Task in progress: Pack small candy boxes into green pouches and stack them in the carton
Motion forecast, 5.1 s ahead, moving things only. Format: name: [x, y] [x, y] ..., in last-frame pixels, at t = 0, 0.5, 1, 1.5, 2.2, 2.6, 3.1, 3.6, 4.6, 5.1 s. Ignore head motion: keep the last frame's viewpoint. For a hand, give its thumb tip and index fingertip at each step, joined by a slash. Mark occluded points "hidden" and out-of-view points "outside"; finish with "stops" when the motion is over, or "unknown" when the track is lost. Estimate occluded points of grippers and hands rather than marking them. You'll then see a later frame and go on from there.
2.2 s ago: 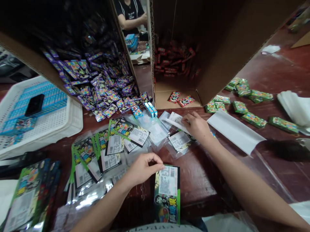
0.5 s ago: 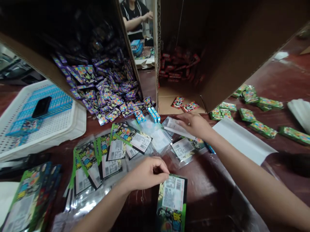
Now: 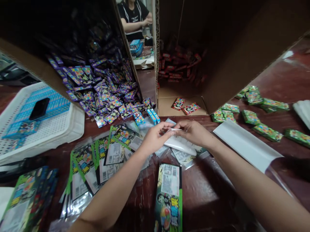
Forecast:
green printed pouch: [169, 197] [169, 197] [169, 197] [172, 201] outside outside outside outside [12, 211] outside
left hand: [174, 132]/[174, 126] [173, 132]/[174, 130] [175, 128]/[171, 136] [175, 208]/[193, 210] [201, 215]/[186, 177] [168, 213]/[166, 204] [163, 202]/[162, 200] [163, 217]/[162, 211] [39, 219]/outside [50, 202]/[61, 201]
right hand: [173, 131]/[176, 135] [176, 129]/[176, 130] [176, 129]/[175, 130] [210, 159]/[210, 157] [223, 230]/[266, 224] [189, 215]/[196, 182] [179, 207]/[188, 171] [187, 220]/[181, 201] [57, 212]/[66, 178] [102, 198]/[99, 198]

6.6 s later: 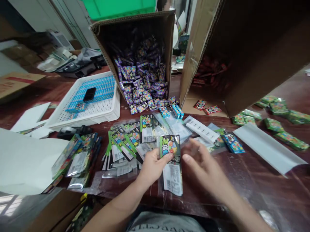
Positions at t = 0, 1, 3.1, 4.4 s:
green printed pouch: [171, 164] [178, 162] [178, 162] [168, 178]
blue candy box: [165, 111] [165, 111] [165, 111] [194, 173]
purple candy packet: hidden hidden [240, 180] [219, 179]
red candy box: [212, 110] [212, 110] [256, 176] [264, 189]
green candy box: [239, 120] [239, 120] hidden [286, 200]
left hand: [174, 154]/[173, 152] [168, 117]/[161, 108] [263, 173]/[267, 180] [167, 192]/[175, 167]
right hand: [185, 155]/[185, 142] [157, 103]/[158, 99] unknown

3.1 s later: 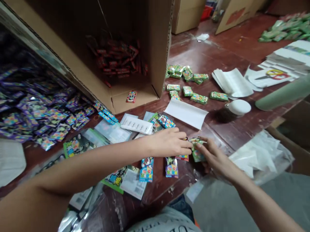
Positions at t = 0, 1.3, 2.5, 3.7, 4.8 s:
green printed pouch: [126, 180] [121, 206] [127, 203] [137, 191] [133, 200]
blue candy box: [147, 169] [150, 181] [150, 195] hidden hidden
purple candy packet: [171, 167] [161, 174] [163, 176] hidden hidden
red candy box: [183, 152] [188, 161] [188, 161] [188, 161] [157, 190]
green candy box: hidden [201, 161] [201, 161] [201, 161] [169, 188]
left hand: [183, 149]/[188, 152] [122, 226]/[121, 191] [131, 221]/[125, 187] [138, 207]/[137, 177] [135, 220]/[131, 182]

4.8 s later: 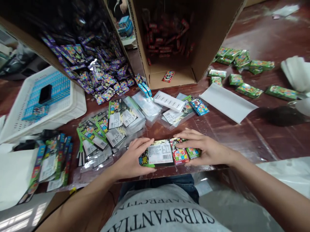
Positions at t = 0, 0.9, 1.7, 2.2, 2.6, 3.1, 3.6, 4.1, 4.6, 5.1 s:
white label sheet: [169, 102] [169, 102] [169, 102] [169, 102] [169, 102] [169, 102] [169, 102] [166, 114] [162, 114] [164, 115]
green candy box: [193, 150] [179, 150] hidden hidden hidden hidden hidden hidden hidden hidden
left hand: [153, 168]/[156, 140] [157, 164]/[159, 140] [151, 140]/[145, 134] [144, 132]/[145, 130] [143, 126]/[145, 127] [147, 129]/[148, 128] [153, 117]/[153, 111] [159, 100]/[160, 99] [157, 100]/[155, 104] [160, 99]/[158, 103]
right hand: [188, 166]/[175, 147] [184, 162]/[173, 140] [163, 137]/[158, 134] [159, 132]/[160, 128] [155, 130]/[153, 125] [155, 126]/[155, 130] [171, 103]/[177, 99] [174, 100]/[177, 103] [177, 93]/[174, 99] [171, 96]/[172, 83]

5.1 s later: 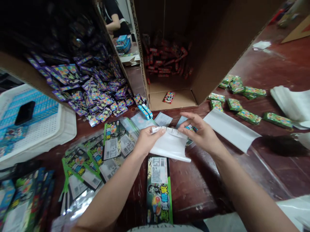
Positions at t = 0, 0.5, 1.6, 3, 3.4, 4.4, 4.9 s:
white label sheet: [170, 143] [160, 121] stops
green printed pouch: [159, 191] [160, 194] [139, 166] outside [153, 231] outside [34, 208]
left hand: [167, 128]/[163, 130] [154, 160]/[156, 162] [123, 167]/[116, 151] [148, 196]/[149, 195] [147, 193]/[147, 191] [98, 216]/[102, 202] outside
right hand: [181, 128]/[181, 113] [176, 158]/[175, 137] [183, 179]/[196, 152] [165, 199]/[171, 164] [159, 191]/[170, 154] [116, 196]/[116, 188] [25, 181]/[35, 174]

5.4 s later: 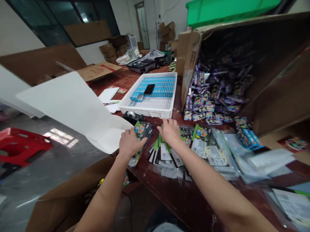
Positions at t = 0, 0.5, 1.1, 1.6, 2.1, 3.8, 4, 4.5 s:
green printed pouch: [138, 142] [135, 135] stops
green printed pouch: [200, 140] [195, 146] [198, 155] [220, 166] [251, 203] [286, 200] stops
blue candy box: [246, 139] [246, 139] [246, 139] [246, 139] [246, 139] [282, 172] outside [303, 226]
left hand: [146, 137]/[134, 128] [199, 139]/[192, 134] [206, 139]/[193, 129] [235, 159]/[235, 154] [261, 207]/[252, 195] unknown
right hand: [158, 128]/[161, 120] [197, 146]/[209, 140] [199, 153]/[205, 144] [241, 156]/[238, 148] [293, 204]/[281, 199] [301, 187]/[289, 158] outside outside

